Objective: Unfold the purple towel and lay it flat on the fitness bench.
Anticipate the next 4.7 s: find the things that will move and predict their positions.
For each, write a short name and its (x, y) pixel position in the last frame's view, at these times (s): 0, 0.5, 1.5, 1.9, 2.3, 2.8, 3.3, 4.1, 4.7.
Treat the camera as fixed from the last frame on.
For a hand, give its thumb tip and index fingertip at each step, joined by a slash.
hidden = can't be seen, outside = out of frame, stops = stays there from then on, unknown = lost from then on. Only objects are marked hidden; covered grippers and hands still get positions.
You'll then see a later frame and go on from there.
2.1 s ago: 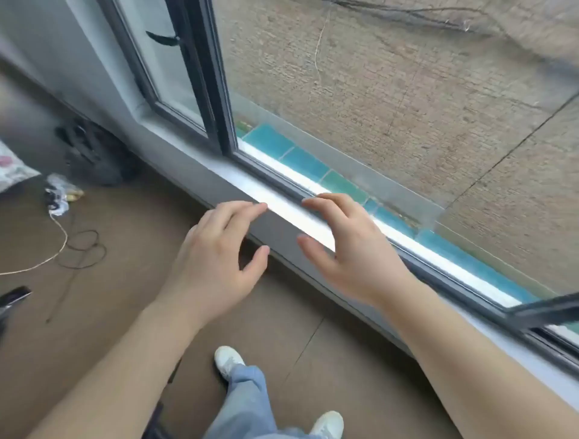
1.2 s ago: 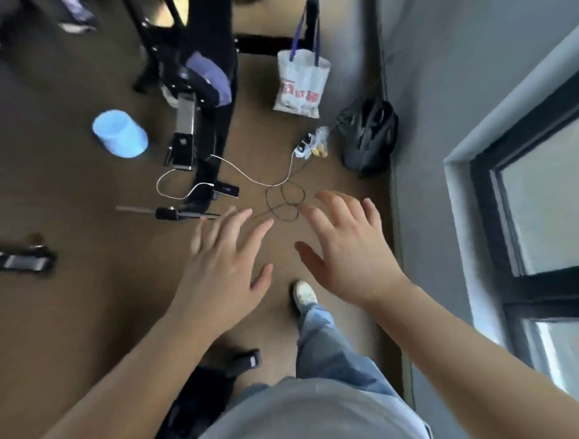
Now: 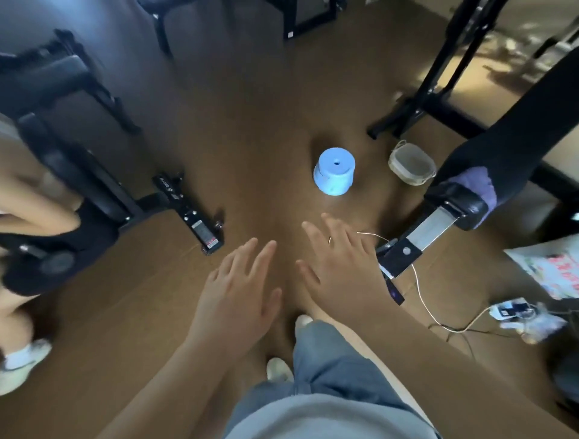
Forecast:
purple towel: (478, 187) (478, 187) (478, 187) (478, 187) (478, 187) (478, 187) (478, 187) (478, 187) (460, 187)
left hand: (278, 288)/(268, 242) (283, 124)/(279, 94) (369, 8)/outside outside outside (491, 16)/(518, 7) (517, 35)/(554, 33) (466, 161)/(486, 168) (461, 171)/(481, 175)
right hand: (301, 261)/(310, 226) (303, 106)/(310, 89) outside outside outside (511, 14)/(530, 19) (531, 35)/(548, 47) (483, 165)/(495, 175) (475, 174)/(487, 179)

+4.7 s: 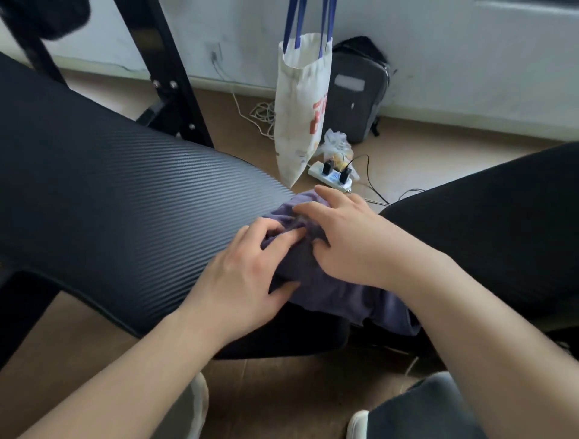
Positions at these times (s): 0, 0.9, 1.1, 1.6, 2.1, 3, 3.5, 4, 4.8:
purple towel: (318, 270) (319, 272) (305, 298) (296, 298) (283, 298) (295, 279) (299, 278) (261, 264) (266, 267)
light gray cloth: hidden (315, 278) (299, 269) (293, 255) (314, 262) (335, 244) (349, 253) (350, 253) (349, 266)
left hand: (294, 285)/(300, 227) (275, 304)/(290, 285) (249, 316)/(261, 318) (229, 351)/(247, 356) (236, 301)/(243, 293) (273, 222)/(269, 174) (306, 301)/(311, 216) (239, 239)/(244, 236) (261, 270)/(267, 245)
right hand: (319, 239)/(293, 213) (309, 355)/(295, 326) (309, 299)/(297, 263) (331, 267)/(315, 234) (302, 280)/(276, 250) (362, 271)/(345, 237) (355, 282)/(339, 229) (330, 287)/(332, 261) (336, 282)/(314, 239)

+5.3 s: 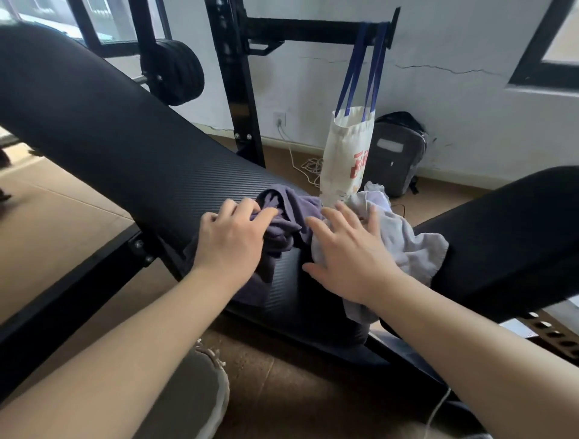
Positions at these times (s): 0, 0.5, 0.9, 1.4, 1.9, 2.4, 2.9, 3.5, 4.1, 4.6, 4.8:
purple towel: (274, 237) (267, 291) (272, 305) (265, 315) (259, 329) (249, 319) (207, 312) (159, 342) (183, 289) (204, 237) (209, 204)
left hand: (258, 228)/(267, 212) (291, 289)/(264, 229) (261, 267)/(269, 265) (269, 260)/(264, 265) (234, 236)/(248, 221) (252, 216)/(249, 228) (144, 148)/(160, 180) outside/(35, 156) outside outside (23, 67)/(27, 63)
right hand: (306, 266)/(311, 217) (292, 267)/(274, 242) (301, 272)/(283, 243) (279, 249)/(277, 246) (289, 283)/(267, 276) (268, 230)/(261, 234) (269, 277)/(271, 282) (314, 260)/(325, 267) (303, 78)/(301, 85) (258, 22)/(241, 16) (230, 32)/(219, 31)

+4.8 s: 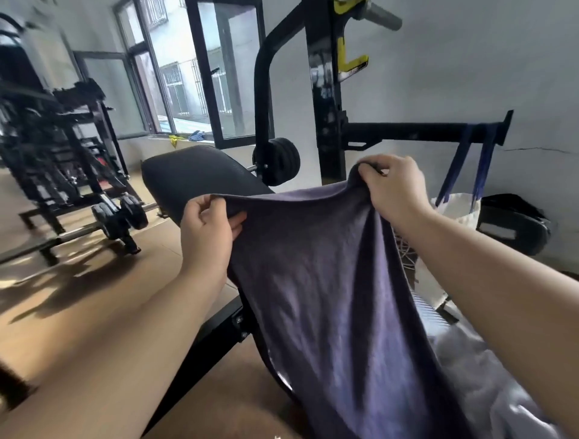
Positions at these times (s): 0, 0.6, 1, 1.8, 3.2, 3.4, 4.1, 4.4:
purple towel: (335, 312) (277, 246) (264, 244) (262, 241) (278, 260) (280, 260) (287, 256) (290, 257)
left hand: (217, 198)/(221, 195) (181, 174)/(185, 176) (218, 195)/(202, 164) (222, 203)/(203, 186) (319, 344)/(310, 315) (325, 342)/(315, 311) (378, 372)/(363, 319) (393, 407)/(386, 339)
right hand: (366, 163)/(355, 161) (282, 168)/(278, 162) (248, 175)/(254, 158) (237, 182)/(242, 168) (378, 323)/(368, 297) (397, 327)/(372, 296) (387, 288)/(381, 260) (368, 316)/(375, 277)

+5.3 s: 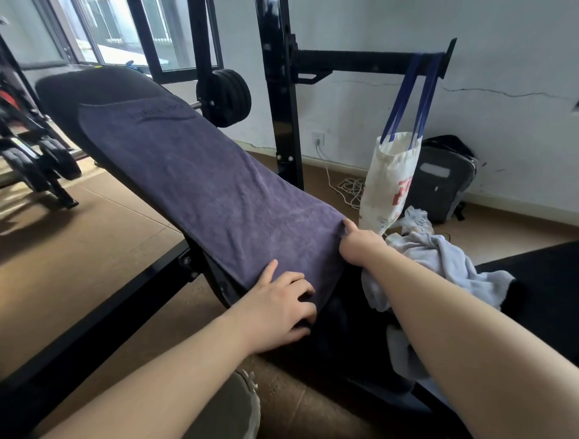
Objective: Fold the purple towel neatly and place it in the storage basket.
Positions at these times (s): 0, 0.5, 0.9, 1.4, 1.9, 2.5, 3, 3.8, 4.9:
purple towel: (222, 195) (223, 191) (220, 193) (220, 192) (216, 185) (213, 184) (198, 165) (186, 153) (184, 146)
left hand: (301, 335)/(302, 321) (303, 281)/(297, 283) (259, 232)/(260, 230) (293, 287)/(283, 273) (267, 253)/(263, 248) (208, 199)/(201, 185) (120, 142)/(118, 136) (80, 94)/(82, 87) (95, 115)/(102, 105)
right hand: (346, 238)/(345, 216) (352, 224)/(345, 229) (341, 187)/(330, 171) (352, 190)/(333, 183) (357, 176)/(345, 171) (342, 160)/(335, 150) (264, 99)/(262, 102) (207, 75)/(208, 77) (204, 65)/(202, 67)

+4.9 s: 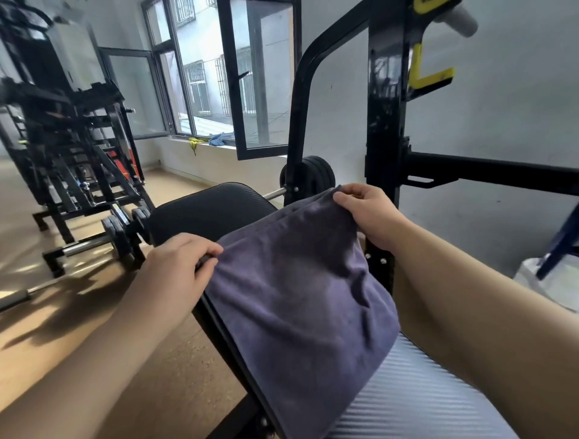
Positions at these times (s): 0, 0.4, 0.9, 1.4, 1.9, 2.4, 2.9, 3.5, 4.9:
purple towel: (303, 303) (343, 314) (462, 420) outside outside outside outside hidden hidden
left hand: (208, 265)/(219, 253) (231, 287)/(234, 279) (300, 400)/(314, 401) outside outside outside outside outside outside
right hand: (334, 195)/(330, 195) (402, 186)/(396, 189) outside outside outside outside outside outside outside

